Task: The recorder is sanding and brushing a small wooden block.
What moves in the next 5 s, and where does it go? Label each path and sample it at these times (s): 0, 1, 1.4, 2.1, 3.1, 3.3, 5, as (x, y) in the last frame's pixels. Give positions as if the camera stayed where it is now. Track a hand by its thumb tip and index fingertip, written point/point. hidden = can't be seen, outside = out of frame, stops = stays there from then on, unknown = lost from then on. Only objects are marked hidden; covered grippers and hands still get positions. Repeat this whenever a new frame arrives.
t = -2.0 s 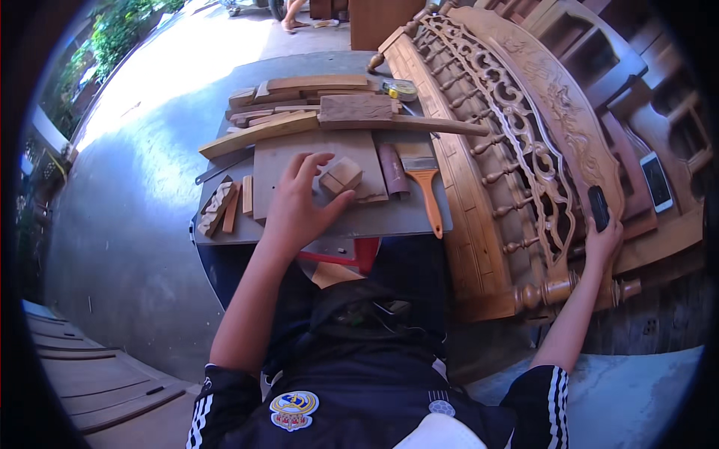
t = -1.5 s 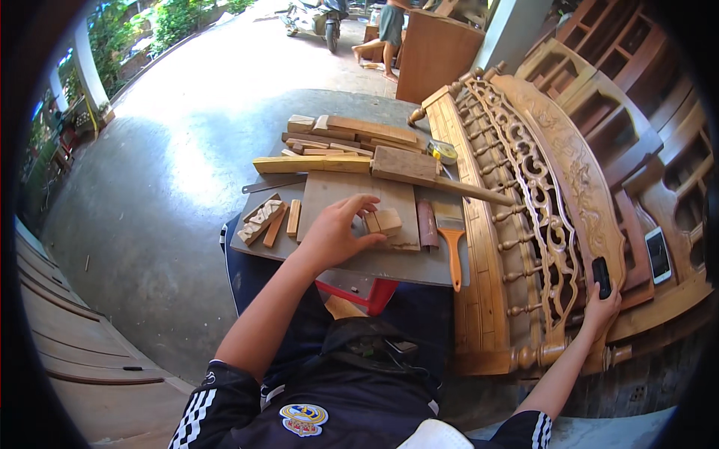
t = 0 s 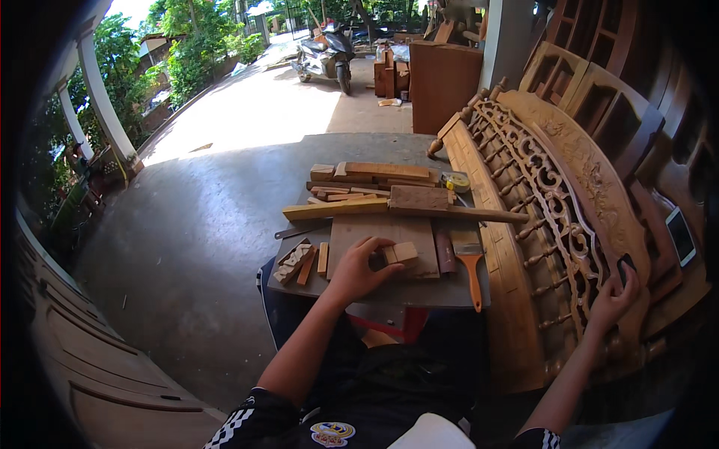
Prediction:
small wooden block: (400, 255) (384, 302) (383, 305) (375, 315) (365, 340) (357, 347) (320, 379)
hacksaw blade: (299, 230) (299, 230) (299, 230) (299, 230) (299, 230) (299, 230) (209, 292)
small black phone: (626, 269) (630, 396) stops
left hand: (400, 267)/(391, 246) (381, 327)/(378, 299) (377, 329)/(374, 302) (366, 337)/(362, 309) (329, 336)/(327, 335) (305, 349)/(313, 361) (175, 306)/(181, 304)
right hand: (614, 272)/(624, 261) (394, 326)/(389, 294) (391, 332)/(387, 300) (375, 344)/(376, 314) (364, 365)/(363, 338) (354, 371)/(353, 346) (326, 400)/(324, 378)

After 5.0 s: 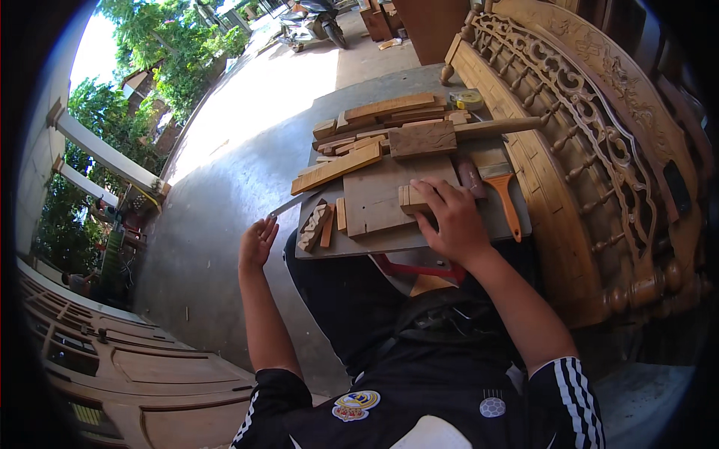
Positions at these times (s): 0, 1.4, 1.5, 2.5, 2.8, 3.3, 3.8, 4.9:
hacksaw blade: (290, 204) (277, 226) (271, 230) (463, 173) (538, 195) (452, 177) (420, 201) (413, 202)
left hand: (262, 221)/(266, 219) (239, 266)/(243, 264) (234, 272)/(238, 270) (347, 244)/(354, 248) (420, 269)/(426, 281) (390, 217)/(384, 218) (398, 214)/(388, 190) (403, 219)/(389, 197)
right hand: (423, 217)/(418, 184) (419, 221)/(413, 185) (419, 222)/(413, 184) (412, 241)/(417, 193) (470, 248)/(463, 226) (477, 247)/(481, 199) (451, 274)/(445, 223) (442, 272)/(425, 219)

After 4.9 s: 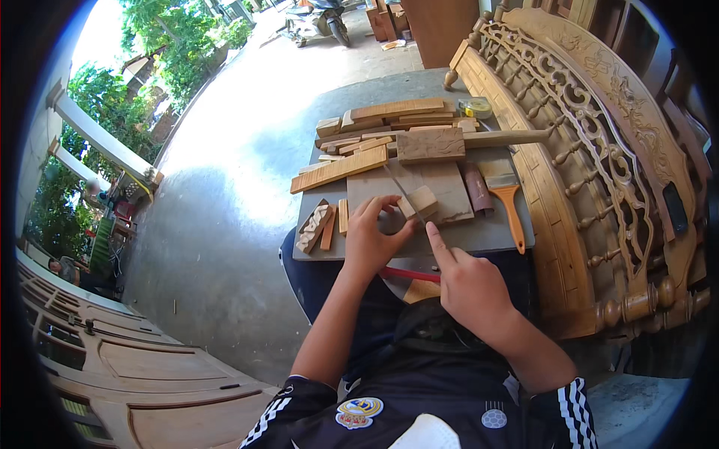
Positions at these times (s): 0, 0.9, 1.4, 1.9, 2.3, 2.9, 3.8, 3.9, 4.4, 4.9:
small wooden block: (418, 203) (412, 198) (412, 198) (412, 197) (414, 199) (415, 196) (414, 194) (423, 198) (377, 184) (369, 183)
hacksaw blade: (413, 205) (423, 227) (423, 230) (426, 224) (425, 220) (428, 214) (432, 218) (445, 227) (443, 224) (416, 227)
left hand: (409, 223)/(396, 200) (403, 216)/(390, 195) (399, 223)/(389, 201) (402, 219)/(390, 199) (405, 219)/(393, 199) (411, 216)/(395, 197) (412, 214)/(394, 197) (416, 218)/(399, 199) (379, 203)/(356, 192) (450, 263)/(449, 264)
right hand: (448, 278)/(435, 225) (457, 282)/(450, 237) (460, 293)/(448, 242) (462, 281)/(448, 238) (462, 280)/(446, 232) (465, 279)/(449, 232) (483, 275)/(456, 230) (500, 292)/(471, 246) (502, 259)/(491, 233) (466, 269)/(461, 255)

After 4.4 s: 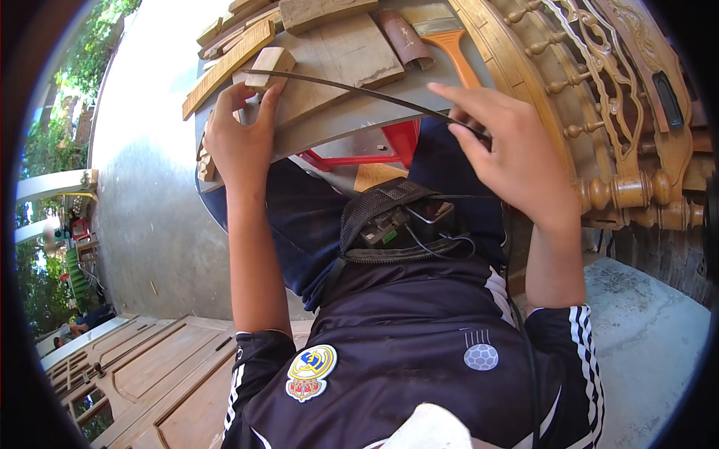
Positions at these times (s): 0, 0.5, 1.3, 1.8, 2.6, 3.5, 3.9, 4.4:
hacksaw blade: (365, 92) (330, 105) (344, 100) (344, 100) (308, 89) (336, 98) (336, 97) (308, 94)
curled reddish sandpaper: (404, 40) (404, 40) (398, 33) (414, 38) (377, 141) (435, 139) (441, 155) (426, 129)
left hand: (276, 91)/(247, 89) (384, 142)/(387, 142) (408, 142)/(409, 132) (399, 148)/(401, 130) (373, 140)/(357, 122) (393, 178)/(411, 127) (403, 188)/(430, 132) (422, 159)/(410, 99)
right hand: (459, 126)/(436, 91) (410, 146)/(397, 128) (422, 67)/(406, 47) (446, 52)/(436, 36) (396, 155)/(354, 99) (433, 146)/(421, 101) (449, 161)/(419, 114) (450, 91)/(434, 75)

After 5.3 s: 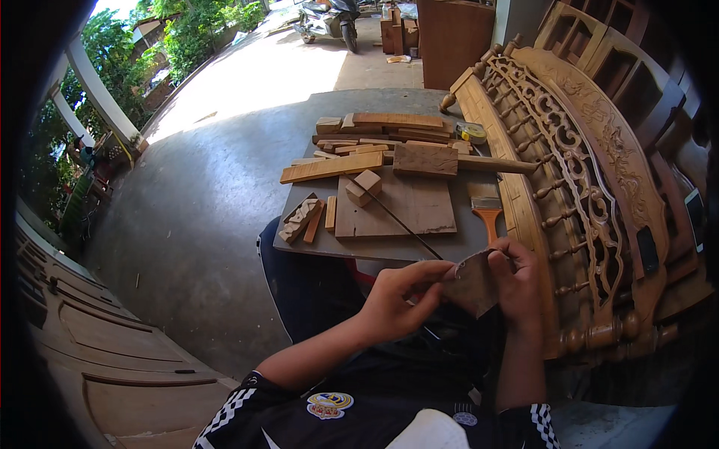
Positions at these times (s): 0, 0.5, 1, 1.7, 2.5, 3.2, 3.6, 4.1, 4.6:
curled reddish sandpaper: (472, 283) (476, 284) (460, 272) (466, 286) (460, 289) (468, 293) (467, 283) (472, 281) (465, 244)
left hand: (437, 285)/(449, 264) (434, 281)/(438, 264) (435, 282)/(445, 252) (429, 296)/(444, 260) (425, 307)/(449, 271) (434, 311)/(458, 270) (446, 306)/(459, 260) (444, 305)/(449, 270) (415, 264)/(424, 244)
right hand: (488, 249)/(487, 259) (513, 245)/(500, 270) (468, 260)/(479, 265) (482, 281)/(473, 262) (467, 291)/(462, 275) (475, 283)/(469, 265) (481, 283)/(469, 251) (488, 280)/(479, 251) (464, 244)/(468, 220)

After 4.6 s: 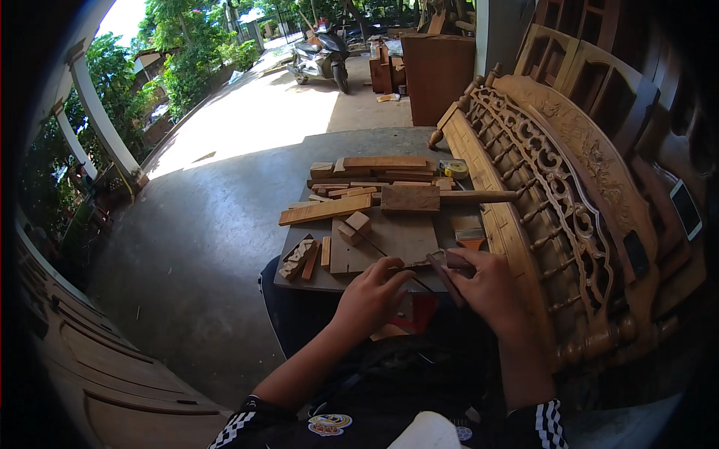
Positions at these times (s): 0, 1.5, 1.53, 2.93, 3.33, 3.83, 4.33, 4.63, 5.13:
hacksaw blade: (393, 260) (391, 263) (391, 263) (386, 262) (379, 245) (374, 241) (342, 245) stops
curled reddish sandpaper: (449, 273) (425, 263) (424, 262) (416, 276) (407, 276) (399, 271) (381, 268) (383, 273) (384, 277)
left hand: (404, 294)/(412, 275) (409, 288)/(398, 277) (409, 288)/(396, 277) (410, 286)/(409, 277) (404, 283)/(402, 267) (398, 275)/(395, 261) (379, 271)/(377, 254) (382, 273)/(382, 258) (383, 277)/(385, 262)
right hand: (448, 272)/(451, 250) (417, 270)/(415, 255) (417, 269)/(416, 256) (413, 278)/(409, 261) (421, 266)/(418, 264) (411, 275)/(412, 255) (412, 291)/(408, 287) (414, 293)/(408, 284) (413, 302)/(409, 268)

